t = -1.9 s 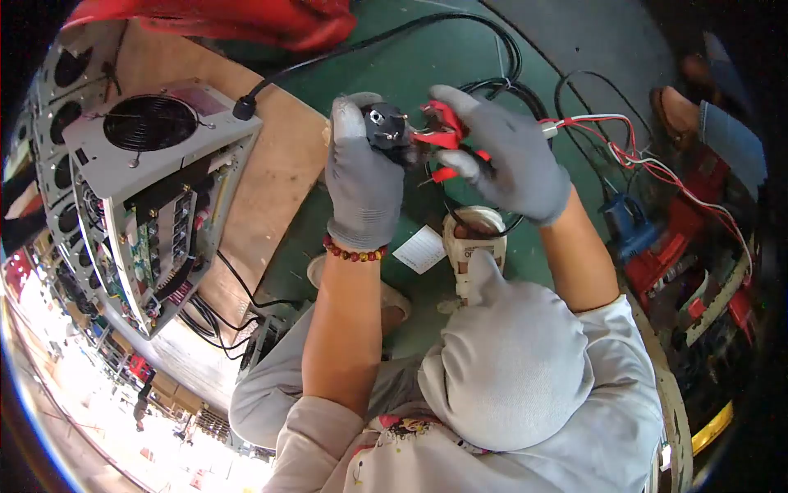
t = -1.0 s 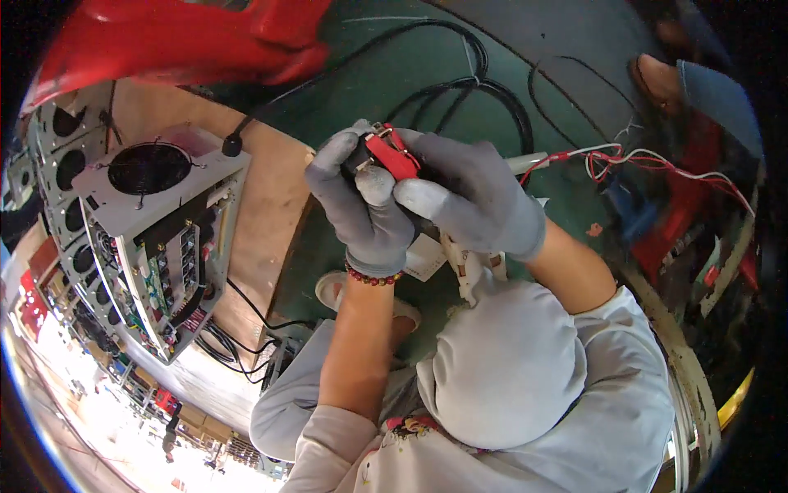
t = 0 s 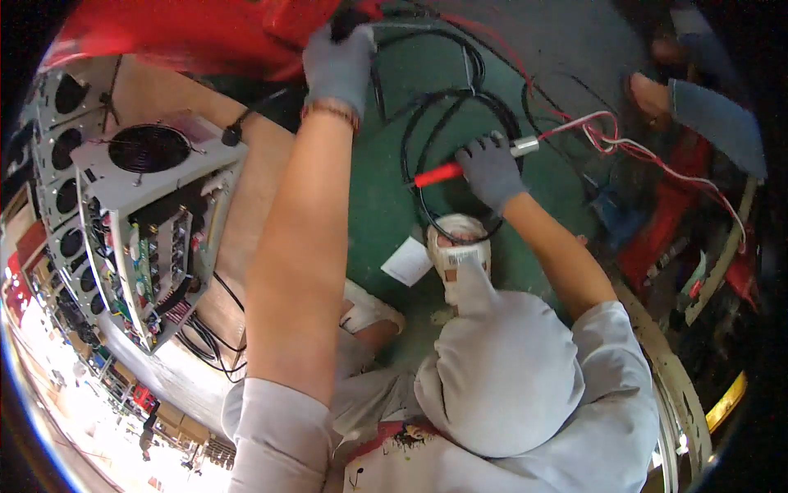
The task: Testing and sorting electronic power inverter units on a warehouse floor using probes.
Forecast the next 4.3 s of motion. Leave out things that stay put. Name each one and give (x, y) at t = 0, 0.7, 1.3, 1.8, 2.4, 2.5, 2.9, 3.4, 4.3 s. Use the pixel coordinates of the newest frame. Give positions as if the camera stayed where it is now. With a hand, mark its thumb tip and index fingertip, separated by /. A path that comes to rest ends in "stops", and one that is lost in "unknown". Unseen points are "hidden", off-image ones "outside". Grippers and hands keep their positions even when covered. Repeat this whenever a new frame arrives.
black power plug with cord: (345, 22) (315, 154) (334, 225) stops
red alligator clip: (369, 10) (322, 142) (343, 240) stops
red high-voltage test probe: (468, 164) (505, 133) (553, 224) (266, 279) (235, 412) (234, 377) (288, 294) (289, 278) (278, 272)
left hand: (367, 31)/(349, 23) (302, 162)/(289, 164) (393, 177)/(352, 142) (284, 363)/(305, 302) (239, 436)/(241, 399) (208, 390)/(218, 359) (278, 290)/(291, 270) (267, 262)/(267, 246) (240, 268)/(248, 253)
right hand: (473, 165)/(467, 145) (494, 192)/(468, 114) (548, 269)/(534, 194) (357, 306)/(293, 260) (282, 432)/(264, 406) (279, 406)/(268, 384) (323, 318)/(324, 304) (324, 301)/(325, 289) (306, 300)/(309, 281)

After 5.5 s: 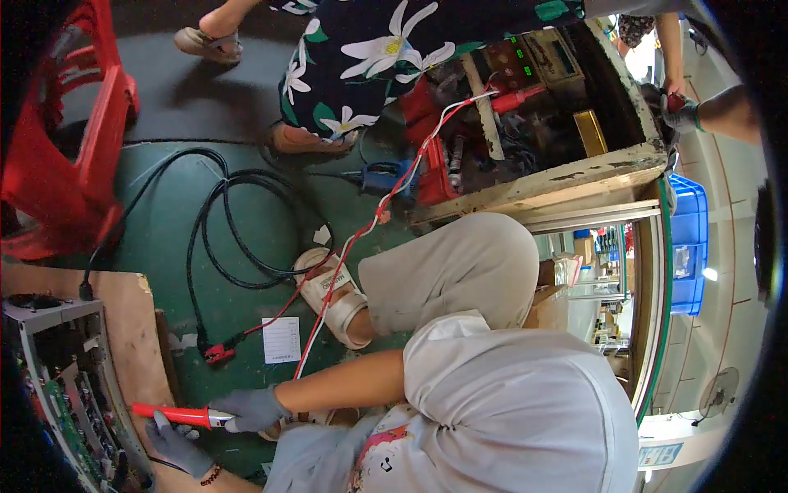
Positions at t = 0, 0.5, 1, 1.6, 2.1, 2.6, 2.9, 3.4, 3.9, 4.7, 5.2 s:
red high-voltage test probe: (187, 417) (189, 416) (189, 416) (197, 400) (206, 426) (183, 450) (172, 446) (176, 447) (186, 429) (208, 469) (198, 465)
left hand: (151, 413)/(157, 412) (153, 411)/(157, 411) (152, 411)/(160, 412) (169, 394)/(167, 402) (176, 421)/(168, 420) (135, 442)/(142, 435) (125, 442)/(134, 429) (127, 441)/(120, 428) (150, 427)/(139, 417) (175, 485)/(177, 463) (162, 478)/(166, 457)
right hand: (230, 431)/(216, 419) (232, 430)/(215, 417) (232, 428)/(210, 414) (247, 412)/(229, 403) (264, 435)/(238, 421) (237, 463)/(212, 451) (230, 461)/(206, 451) (227, 459)/(201, 449) (242, 442)/(236, 439) (260, 461)/(242, 454) (238, 462)/(221, 456)

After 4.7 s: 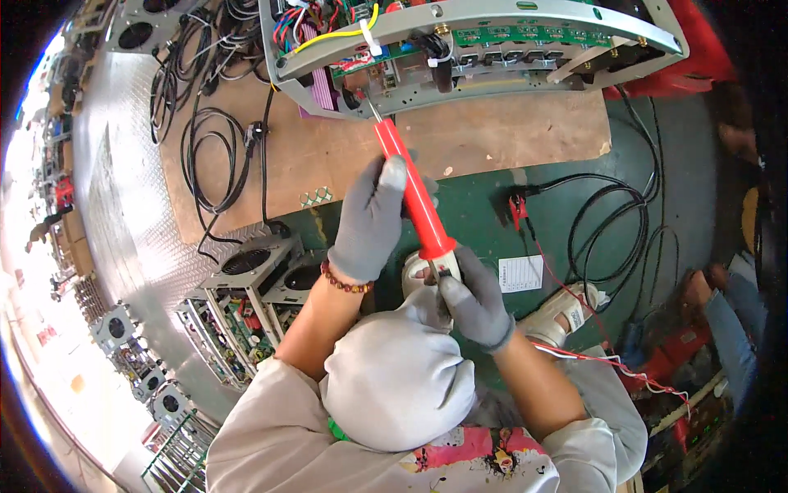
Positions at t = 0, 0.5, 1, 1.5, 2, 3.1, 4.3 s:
red alligator clip: (518, 211) (518, 211) (518, 211) (518, 211) (518, 211) (518, 211) (531, 181)
red high-voltage test probe: (422, 212) (413, 194) (382, 181) (375, 172) (376, 173) (594, 257) (715, 271)
left hand: (400, 161)/(416, 165) (381, 135)/(402, 143) (407, 127)/(416, 135) (412, 119)/(415, 125) (408, 116)/(408, 120) (510, 225)/(494, 215) (540, 223)/(532, 209)
right hand: (449, 284)/(437, 254) (439, 253)/(427, 225) (390, 232)/(384, 211) (384, 230)/(378, 214) (389, 231)/(386, 215) (551, 254)/(562, 252) (673, 261)/(684, 239)

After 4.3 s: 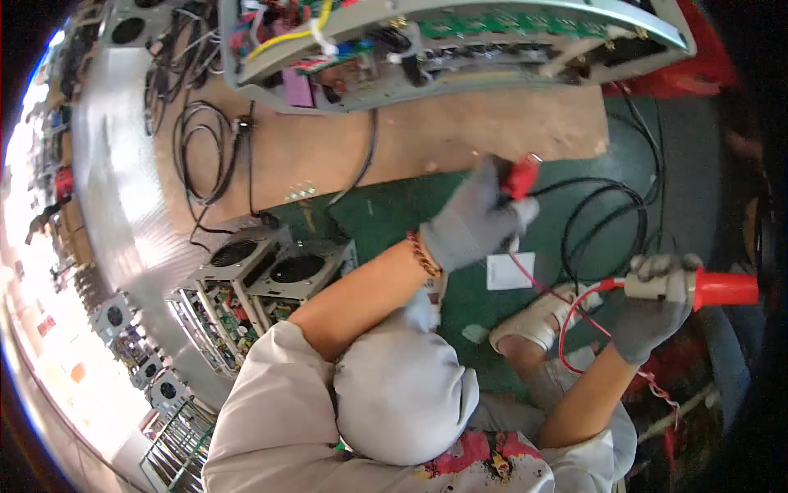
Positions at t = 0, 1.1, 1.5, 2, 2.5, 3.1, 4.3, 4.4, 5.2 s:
black power plug with cord: (507, 179) (516, 211) stops
red alligator clip: (522, 177) (667, 308) (619, 268) (616, 295) (544, 252) (449, 159) (639, 244) (650, 249) (615, 327)
red high-voltage test probe: (712, 288) (714, 331) (681, 281) (682, 308) (618, 266) (715, 306) (685, 361) (687, 351) (653, 356)
open-frame gray inverter unit: (443, 43) outside (519, 53) (566, 65) (562, 79) (562, 79) (562, 79) (562, 79) (587, 93)
left hand: (527, 224)/(521, 209) (514, 20)/(449, 4) (555, 57)/(523, 35) (594, 103)/(594, 42) (585, 297)/(577, 263) (458, 179)/(486, 180) (658, 294)/(658, 257) (666, 306)/(669, 266) (657, 139)/(605, 78)
right hand: (668, 273)/(682, 251) (669, 344)/(676, 337) (645, 335)/(655, 303) (636, 336)/(645, 317) (578, 318)/(591, 281) (681, 308)/(690, 283) (653, 341)/(669, 333) (649, 327)/(664, 318) (626, 345)/(630, 340)

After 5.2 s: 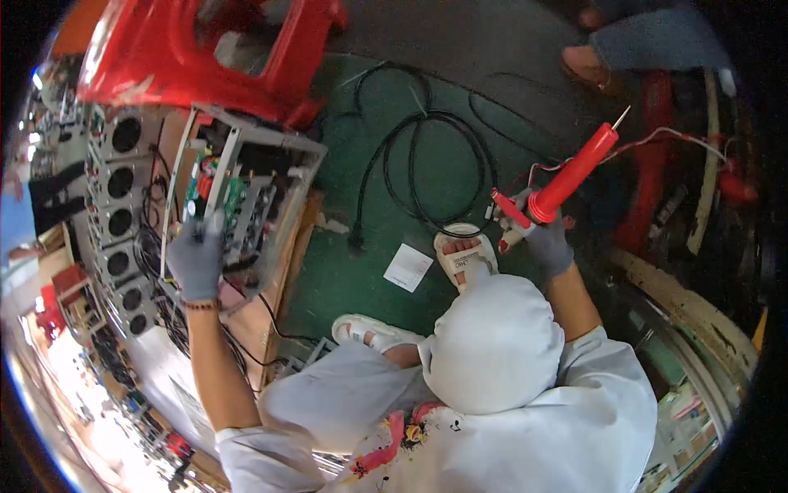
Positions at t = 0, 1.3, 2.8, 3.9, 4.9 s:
red alligator clip: (510, 208) (506, 264) (311, 180) (328, 145) (325, 141)
red high-voltage test probe: (566, 180) (566, 225) (472, 142) (475, 132) (466, 136)
open-frame gray inverter unit: (240, 203) (414, 117) (394, 112) stops
left hand: (223, 214)/(206, 227) (439, 107)/(399, 104) (317, 191)/(338, 177) (318, 156)/(313, 150) (328, 146)/(323, 125)
right hand: (510, 218)/(519, 206) (532, 237)/(512, 251) (438, 208)/(426, 188) (465, 188)/(454, 172) (468, 191)/(457, 168)

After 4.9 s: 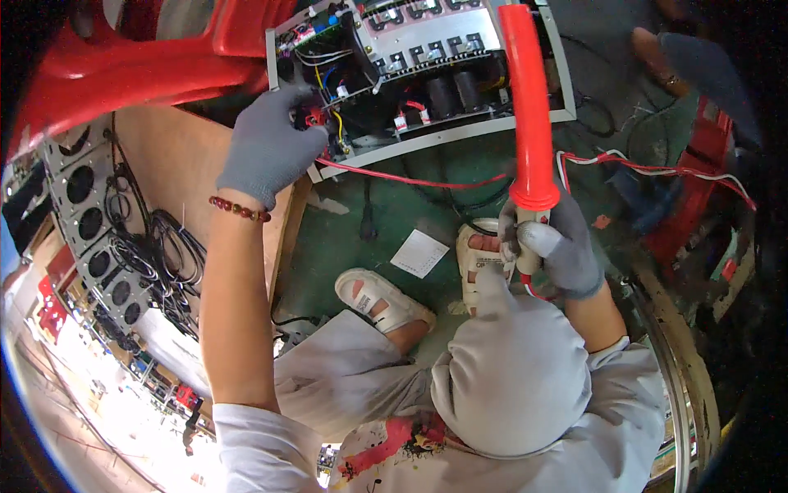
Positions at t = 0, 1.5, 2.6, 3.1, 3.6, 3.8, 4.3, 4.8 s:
red alligator clip: (313, 118) (329, 128) stops
red high-voltage test probe: (533, 142) (567, 208) (527, 217) (525, 201) (537, 195) (543, 198) (542, 206) (537, 200)
left hand: (319, 126)/(309, 92) (515, 260)/(512, 242) (456, 250)/(461, 233) (450, 252)/(456, 236) (458, 255)/(462, 242) (467, 262)/(469, 244) (462, 263)/(468, 239) (458, 253)/(463, 241)
right hand: (526, 230)/(510, 182) (598, 249)/(609, 186) (513, 244)/(543, 229) (519, 224)/(534, 190) (540, 215)/(542, 178) (533, 229)/(528, 187) (550, 222)/(549, 195) (542, 224)/(551, 211)

